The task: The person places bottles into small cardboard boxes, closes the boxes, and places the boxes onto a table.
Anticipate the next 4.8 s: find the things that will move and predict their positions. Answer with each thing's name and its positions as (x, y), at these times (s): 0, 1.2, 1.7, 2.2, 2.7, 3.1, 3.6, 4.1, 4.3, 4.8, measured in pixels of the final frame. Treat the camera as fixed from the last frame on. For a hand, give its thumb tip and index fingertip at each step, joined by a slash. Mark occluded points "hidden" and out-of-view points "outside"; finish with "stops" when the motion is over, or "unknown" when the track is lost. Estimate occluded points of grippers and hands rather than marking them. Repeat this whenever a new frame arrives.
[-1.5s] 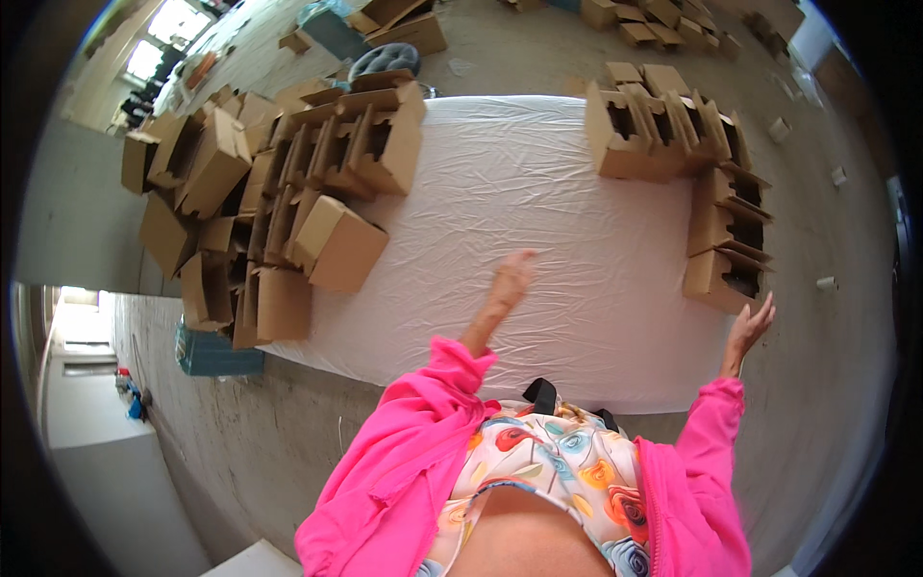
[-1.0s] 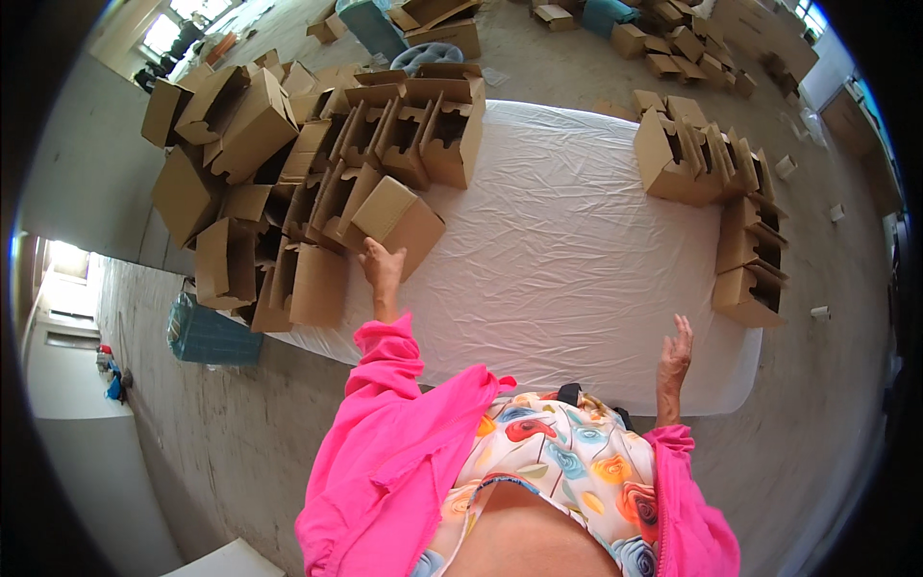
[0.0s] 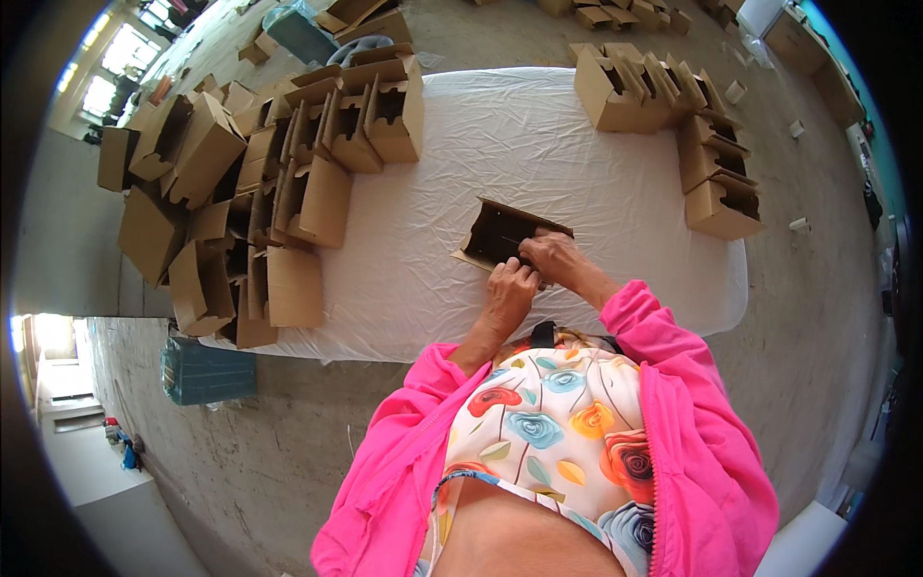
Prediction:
small brown cardboard box: (512, 242) (526, 244) (536, 240) (520, 225) (522, 208) (522, 208) (523, 228) (542, 240) (548, 245) (553, 252)
small brown cardboard box: (395, 120) (400, 116) (423, 214) (424, 219) (433, 237) (445, 219) stops
white bottle in plastic wrap: hidden (400, 123) (423, 217) (425, 217) (438, 232) (391, 197) (553, 220) (521, 246) (522, 252) (552, 259)
left hand: (535, 281)/(534, 281) (419, 137)/(411, 134) (415, 247)/(421, 242) (441, 210)/(434, 200) (456, 228)/(452, 198) (416, 208)/(391, 178) (504, 227)/(487, 202) (482, 247)/(482, 236) (486, 253)/(486, 239) (490, 268)/(504, 244)
right hand: (532, 263)/(532, 257) (558, 267)/(572, 233) (581, 267)/(581, 236) (567, 252)/(569, 224) (474, 226)/(465, 204) (470, 210)/(465, 169) (544, 245)/(549, 213) (541, 258)/(539, 248) (543, 258)/(539, 252) (592, 274)/(613, 244)

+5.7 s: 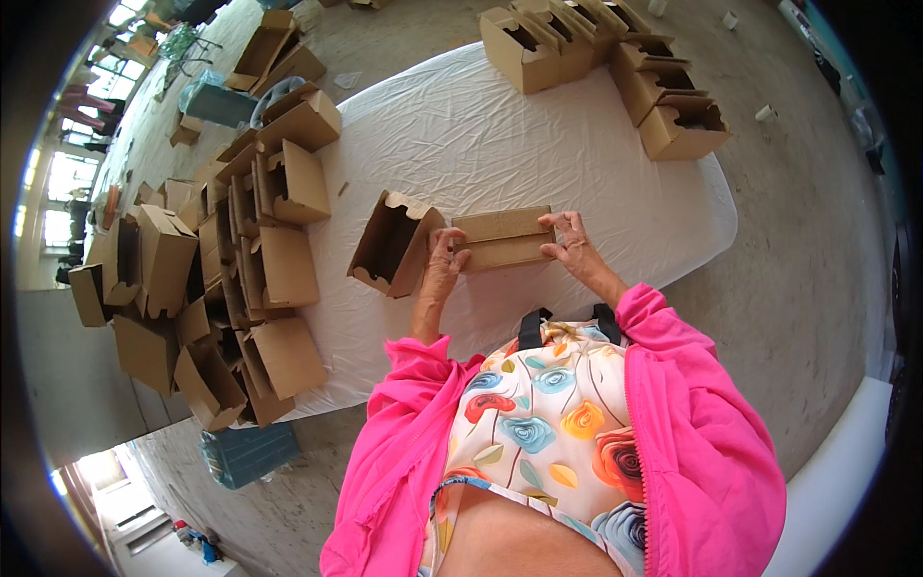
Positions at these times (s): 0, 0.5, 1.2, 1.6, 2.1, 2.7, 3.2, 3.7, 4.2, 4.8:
small brown cardboard box: (503, 238) (539, 234) (700, 173) (689, 180) (696, 170) stops
small brown cardboard box: (395, 244) (395, 244) (395, 244) (395, 244) (395, 244) (470, 223) (514, 231) (526, 240) stops
small brown cardboard box: (281, 267) (281, 267) (281, 267) (281, 267) (281, 267) (281, 263) (398, 274) (393, 269) (394, 268) (380, 269)
white bottle in plastic wrap: hidden hidden hidden hidden hidden hidden (398, 277) (395, 264) (392, 252) (423, 250)
left hand: (469, 253)/(461, 230) (505, 236)/(488, 220) (688, 178)/(674, 160) (634, 214)/(633, 203) (413, 300)/(409, 287) (302, 283)/(283, 278) (398, 304)/(402, 296) (408, 253)/(408, 242) (411, 263)/(392, 239) (450, 266)/(414, 234)
right hand: (546, 247)/(544, 217) (582, 234)/(580, 213) (719, 190)/(726, 173) (718, 189)/(724, 173) (508, 226)/(483, 200) (501, 231)/(496, 231) (526, 244)/(519, 238) (419, 283)/(400, 276) (419, 279)/(413, 276) (444, 280)/(430, 241)

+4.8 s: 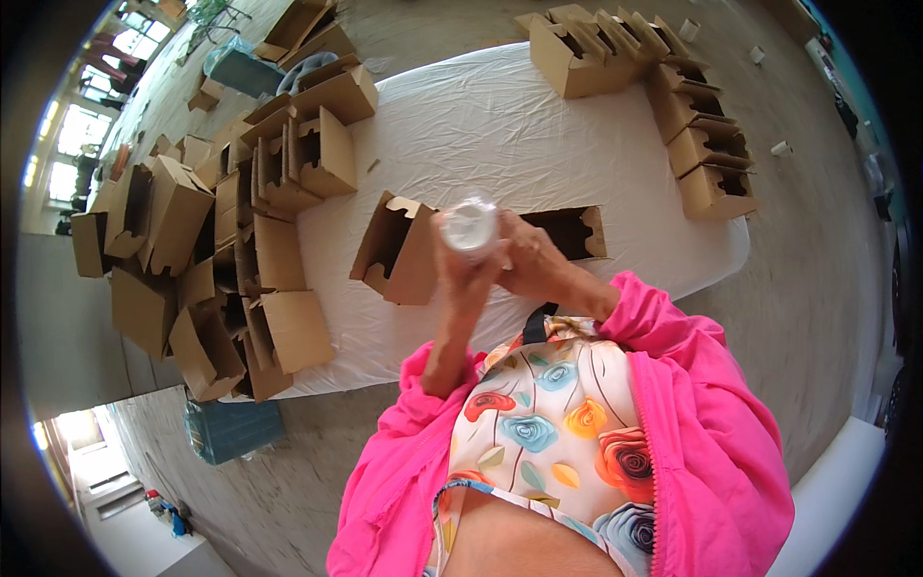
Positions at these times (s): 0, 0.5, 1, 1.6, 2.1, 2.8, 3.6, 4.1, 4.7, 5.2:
small brown cardboard box: (562, 235) (545, 236) (545, 229) (557, 232) (567, 231) (563, 229) (559, 230) (616, 141) (633, 96) (635, 98)
white bottle in plastic wrap: (470, 229) (582, 207) (551, 217) (535, 240) (562, 244) hidden hidden hidden hidden hidden
left hand: (495, 248)/(462, 212) (528, 245)/(538, 216) (515, 246)/(521, 212) (507, 254)/(518, 223) (508, 265)/(514, 231) (527, 251)/(511, 205) (520, 229)/(504, 215) (580, 150)/(558, 139) (617, 117)/(608, 105) (500, 244)/(498, 226)
right hand: (484, 263)/(477, 221) (564, 233)/(566, 207) (564, 233)/(558, 204) (557, 242)/(555, 235) (613, 240)/(617, 218) (607, 244)/(610, 202) (597, 242)/(597, 228) (647, 157)/(648, 140) (654, 120)/(650, 110) (597, 184)/(592, 159)

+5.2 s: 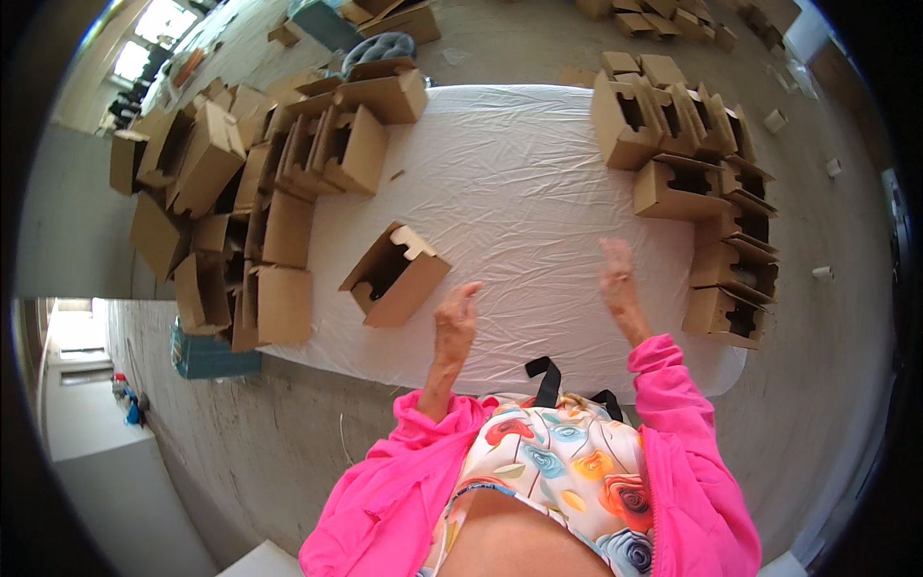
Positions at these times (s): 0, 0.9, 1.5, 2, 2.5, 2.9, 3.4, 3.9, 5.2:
small brown cardboard box: (395, 274) (478, 278) (515, 304) (519, 315) (544, 326) (541, 328) (540, 335) (540, 335) (543, 325)
small brown cardboard box: (353, 150) (353, 150) (353, 147) (362, 146) (432, 264) (439, 280) (435, 278) (416, 302) (430, 297)
white bottle in plastic wrap: hidden hidden hidden hidden hidden hidden (438, 278) (422, 291) (557, 304)
left hand: (475, 302)/(480, 285) (359, 196)/(347, 177) (368, 178)/(362, 164) (368, 164)/(363, 156) (420, 294)/(418, 292) (426, 294)/(423, 284) (444, 312)/(438, 301) (425, 306)/(425, 298) (525, 320)/(508, 251)
right hand: (603, 268)/(606, 242) (518, 298)/(517, 297) (554, 336)/(558, 332) (556, 349)/(560, 344) (574, 354)/(577, 352) (567, 355)/(571, 349) (561, 364)/(562, 352) (426, 353)/(421, 330) (545, 332)/(563, 300)

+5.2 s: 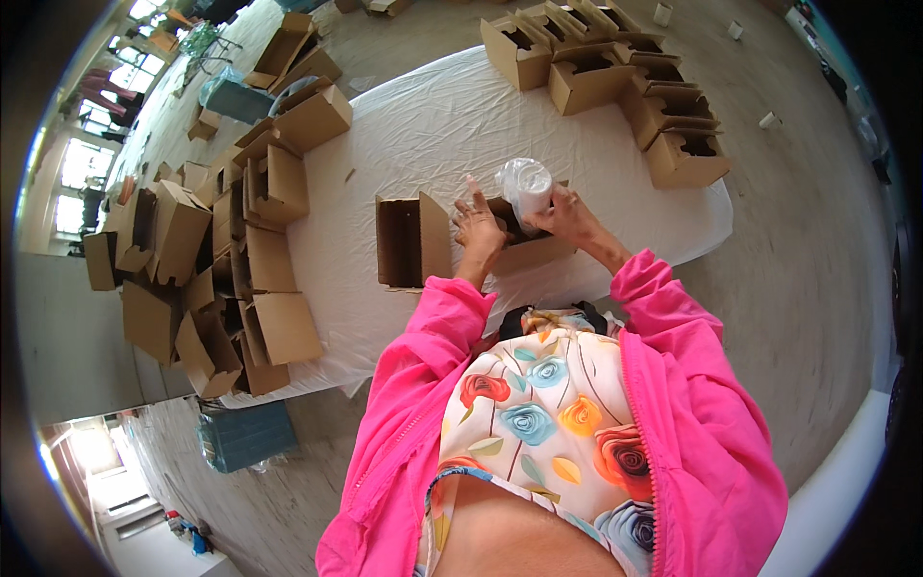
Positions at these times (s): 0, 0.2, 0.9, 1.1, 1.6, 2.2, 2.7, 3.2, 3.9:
small brown cardboard box: (528, 231) (532, 232) (543, 228) (543, 229) (547, 231) (546, 231) (566, 207) (605, 127) (604, 106)
white bottle in plastic wrap: (526, 192) (525, 206) (524, 236) (524, 244) (548, 241) hidden hidden hidden hidden
left hand: (511, 236)/(467, 178) (509, 240)/(470, 182) (487, 234)/(482, 212) (489, 235)/(482, 218) (497, 261)/(507, 232) (509, 250)/(506, 224) (527, 219)/(518, 205) (576, 147)/(569, 131) (541, 171)/(542, 150)
right hand: (528, 217)/(530, 185) (542, 225)/(535, 192) (541, 239)/(541, 234) (534, 241)/(529, 233) (593, 250)/(593, 217) (585, 237)/(585, 208) (595, 205)/(598, 183) (628, 138)/(632, 115) (590, 141)/(604, 129)

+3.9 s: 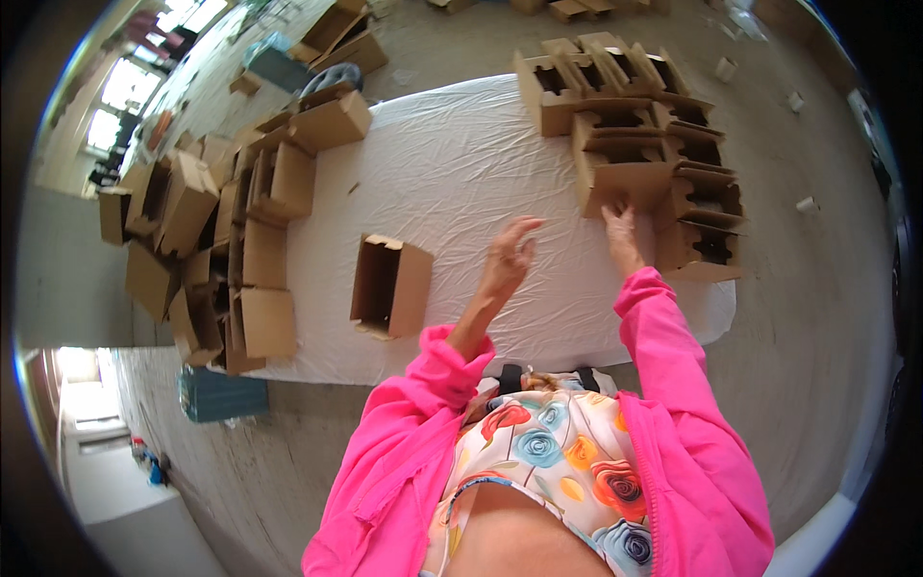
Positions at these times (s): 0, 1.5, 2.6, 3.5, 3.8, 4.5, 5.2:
small brown cardboard box: (389, 286) (395, 281) (445, 287) (418, 295) (418, 295) (461, 288) (451, 295)
small brown cardboard box: (284, 182) (289, 177) (345, 249) (315, 236) stops
white bottle in plastic wrap: hidden hidden hidden (310, 248) (412, 269) (455, 275) (455, 298)
left hand: (527, 243)/(533, 221) (306, 194)/(298, 188) (356, 258)/(350, 244) (310, 283)/(310, 253) (380, 303)/(388, 270) (418, 279)/(438, 251) (410, 292)/(423, 263)
right hand: (601, 207)/(622, 195) (444, 272)/(438, 264) (504, 285)/(502, 279) (333, 274)/(347, 257) (411, 279)/(416, 264) (472, 293)/(471, 269) (501, 304)/(504, 287)

